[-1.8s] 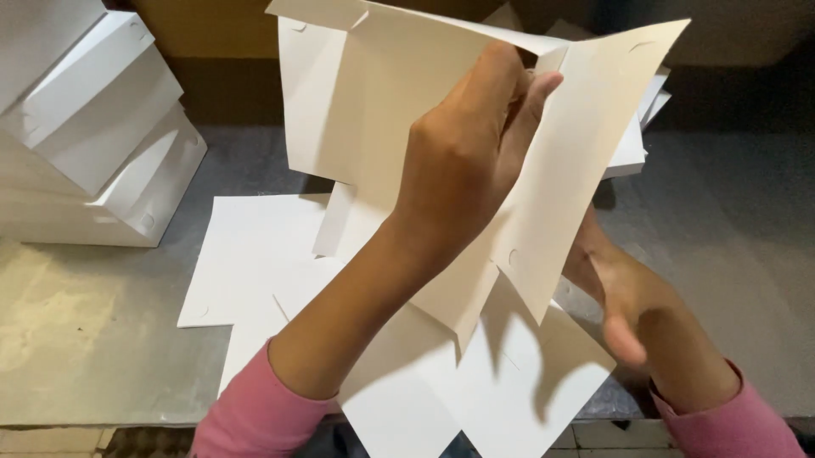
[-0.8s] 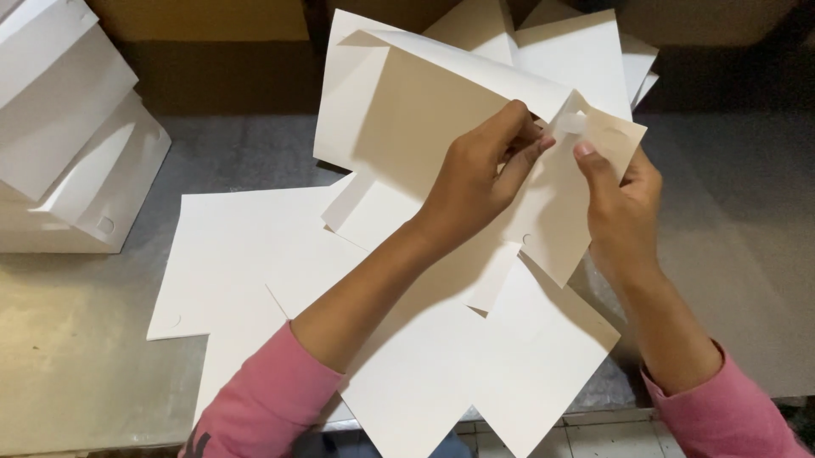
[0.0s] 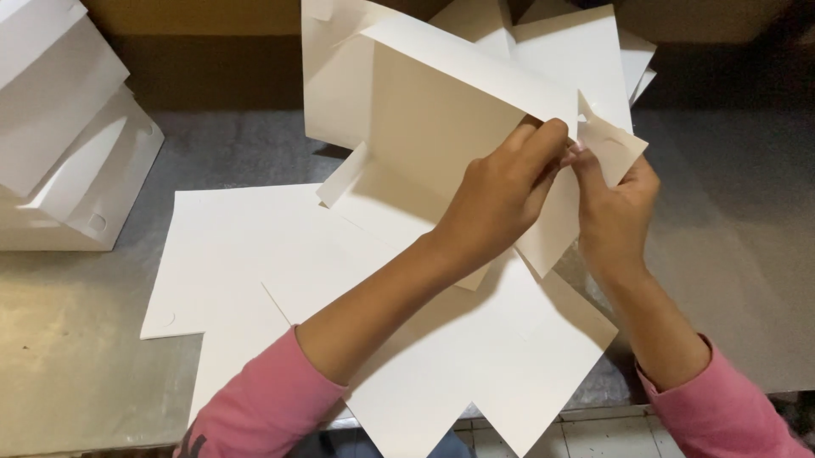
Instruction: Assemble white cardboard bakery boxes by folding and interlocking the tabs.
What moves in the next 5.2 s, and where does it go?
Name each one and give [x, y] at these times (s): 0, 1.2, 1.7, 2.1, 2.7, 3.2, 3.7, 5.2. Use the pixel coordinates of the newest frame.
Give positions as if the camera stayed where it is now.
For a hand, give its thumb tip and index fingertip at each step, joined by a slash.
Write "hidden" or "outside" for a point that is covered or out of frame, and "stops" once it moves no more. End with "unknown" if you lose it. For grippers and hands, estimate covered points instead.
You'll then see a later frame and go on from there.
white cardboard box base: [446, 140] [414, 137] [424, 139] [415, 136] [395, 141] [428, 127] [470, 126] [373, 160]
left hand: [564, 164]/[562, 144] [546, 161]/[547, 136] [523, 158]/[524, 133] [533, 170]/[536, 156] [500, 166]/[496, 167] [591, 132]/[568, 111] [472, 242]/[468, 235] [433, 240]/[421, 231]
right hand: [575, 148]/[574, 145] [572, 151]/[549, 133] [572, 150]/[563, 159] [559, 157]/[553, 164] [527, 178]/[537, 202] [504, 217]/[509, 164] [622, 159]/[549, 125] [475, 227]/[454, 220]

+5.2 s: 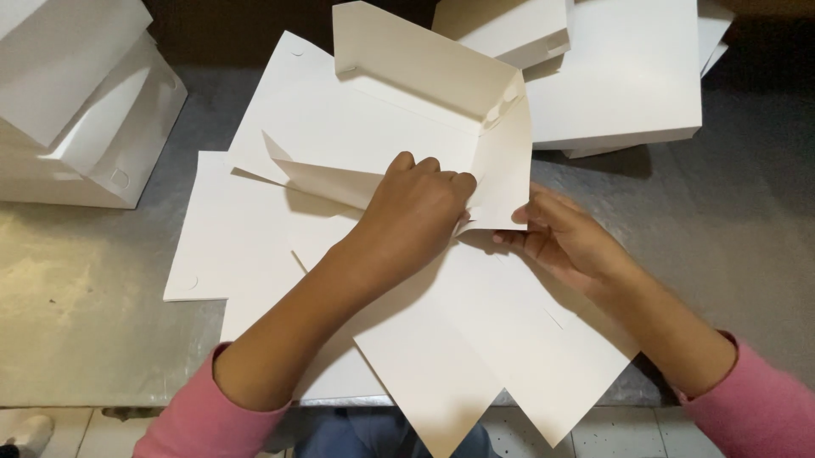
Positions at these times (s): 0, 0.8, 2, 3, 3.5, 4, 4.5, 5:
white cardboard box base: [407, 127] [399, 137] [417, 116] [422, 125] [416, 126] [414, 123] [409, 112] [404, 106]
left hand: [468, 220]/[456, 209] [458, 220]/[466, 215] [460, 207]/[469, 207] [484, 206]/[496, 169] [494, 239]/[505, 187] [485, 208]/[478, 199] [461, 187]/[466, 166] [442, 171]/[431, 177]
right hand: [515, 208]/[491, 198] [521, 189]/[500, 185] [512, 204]/[514, 202] [528, 193]/[517, 201] [521, 196]/[517, 212] [520, 187]/[511, 217] [509, 207]/[522, 157] [500, 219]/[500, 174]

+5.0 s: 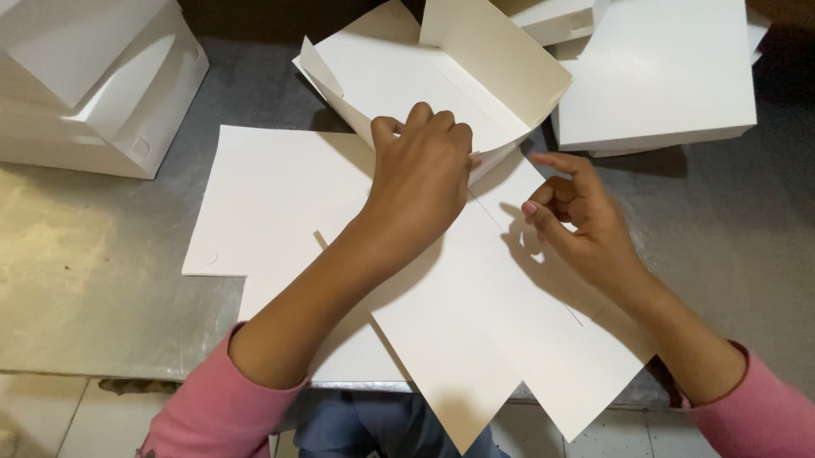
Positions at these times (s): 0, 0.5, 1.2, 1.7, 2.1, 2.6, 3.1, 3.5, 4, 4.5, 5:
white cardboard box base: [439, 89] [450, 99] [534, 69] [465, 132] [472, 142] [469, 145] [463, 145] [458, 146] [452, 147] [445, 156] [451, 144]
left hand: [474, 158]/[461, 164] [504, 216]/[494, 174] [425, 158]/[426, 141] [534, 209]/[521, 196] [560, 228]/[564, 205] [557, 238]/[557, 222] [565, 230]/[564, 215] [562, 232]/[551, 217] [562, 237]/[563, 206] [567, 248]/[566, 225] [569, 228]/[554, 208]
right hand: [528, 211]/[532, 165] [511, 225]/[513, 174] [692, 149]/[763, 82] [589, 232]/[580, 208] [624, 209]/[607, 195] [624, 209]/[604, 205] [631, 209]/[615, 204] [622, 200]/[609, 197] [615, 195]/[609, 193] [602, 194]/[602, 190] [596, 238]/[581, 210]

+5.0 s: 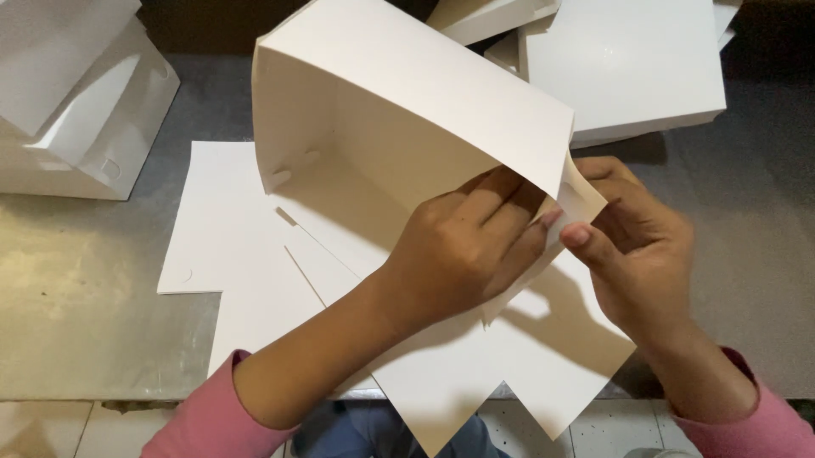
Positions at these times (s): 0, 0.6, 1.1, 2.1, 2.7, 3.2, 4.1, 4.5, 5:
white cardboard box base: [420, 146] [434, 141] [459, 136] [490, 118] [549, 87] [338, 90] [435, 113] stops
left hand: [544, 227]/[528, 207] [557, 229]/[555, 172] [549, 231]/[550, 202] [525, 217]/[535, 196] [475, 195]/[483, 131] [451, 162]/[452, 144] [493, 213]/[471, 192] [470, 211]/[467, 191] [471, 227]/[457, 215]
right hand: [571, 237]/[556, 207] [602, 227]/[583, 213] [603, 219]/[582, 210] [529, 228]/[518, 233] [554, 213]/[522, 227] [549, 177]/[517, 180] [533, 201]/[519, 175] [525, 204]/[517, 201] [520, 215]/[504, 205]

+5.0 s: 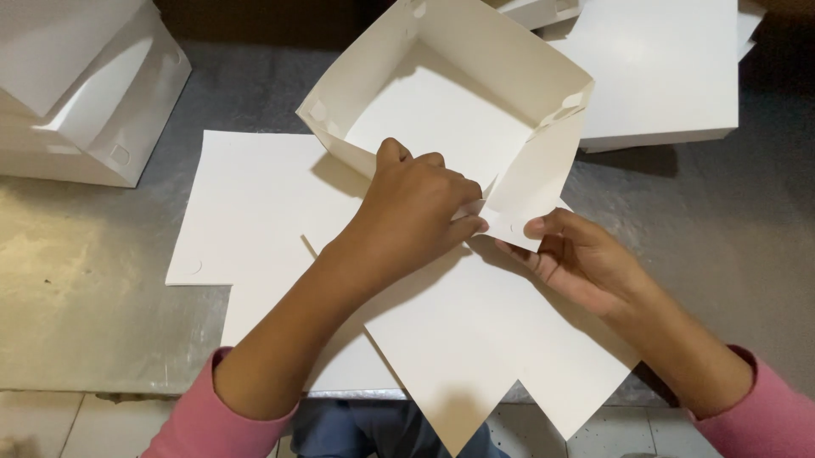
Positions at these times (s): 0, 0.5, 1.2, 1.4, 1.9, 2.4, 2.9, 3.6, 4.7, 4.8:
white cardboard box base: [446, 117] [443, 127] [440, 126] [436, 126] [432, 126] [450, 124] [450, 123] [439, 114] [466, 119] [484, 143]
white cardboard box lid: [660, 70] [660, 70] [660, 70] [660, 70] [660, 70] [660, 70] [660, 70] [660, 70] [785, 77] [812, 69]
left hand: [482, 232]/[468, 219] [466, 226]/[454, 226] [482, 229]/[475, 224] [485, 227]/[477, 225] [479, 237]/[477, 231] [506, 218]/[518, 191] [515, 229]/[528, 209] [484, 212]/[477, 195] [438, 184]/[416, 177] [460, 209]/[428, 196]
right hand: [531, 222]/[514, 212] [522, 233]/[514, 215] [528, 223]/[531, 226] [525, 224]/[525, 225] [521, 226]/[507, 209] [553, 207]/[538, 211] [546, 213]/[539, 219] [602, 176]/[609, 120] [789, 102]/outside [801, 115]/outside

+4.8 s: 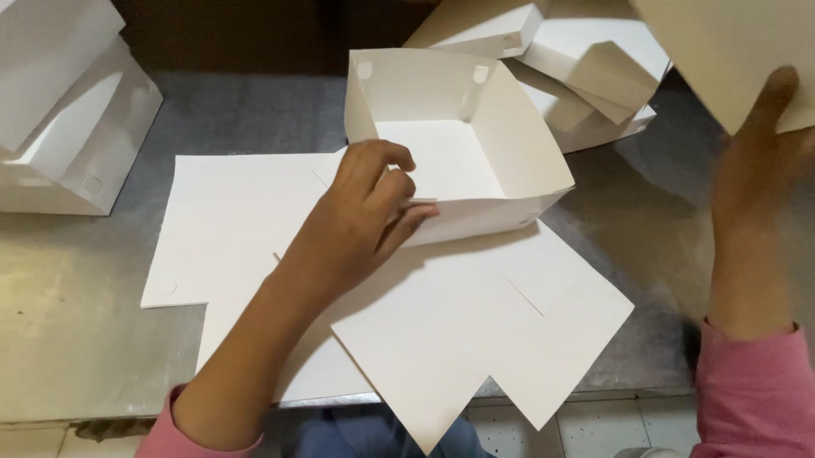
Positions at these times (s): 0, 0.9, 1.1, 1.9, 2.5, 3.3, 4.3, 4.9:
white cardboard box base: [452, 146] [513, 216] [516, 235] [514, 253] [511, 212] [485, 143] [462, 143] [484, 141]
white cardboard box lid: [732, 57] [526, 123] [512, 134] [492, 156] [494, 106] [335, 115] [327, 138] [257, 73]
left hand: [435, 210]/[405, 200] [467, 268]/[447, 267] [465, 248]/[435, 211] [427, 229]/[433, 175] [418, 212]/[383, 158] [448, 232]/[397, 133] [418, 203]/[378, 134] [365, 214]/[316, 79]
right hand: [740, 97]/[763, 65] [631, 136]/[635, 128] [591, 174]/[613, 143] unknown

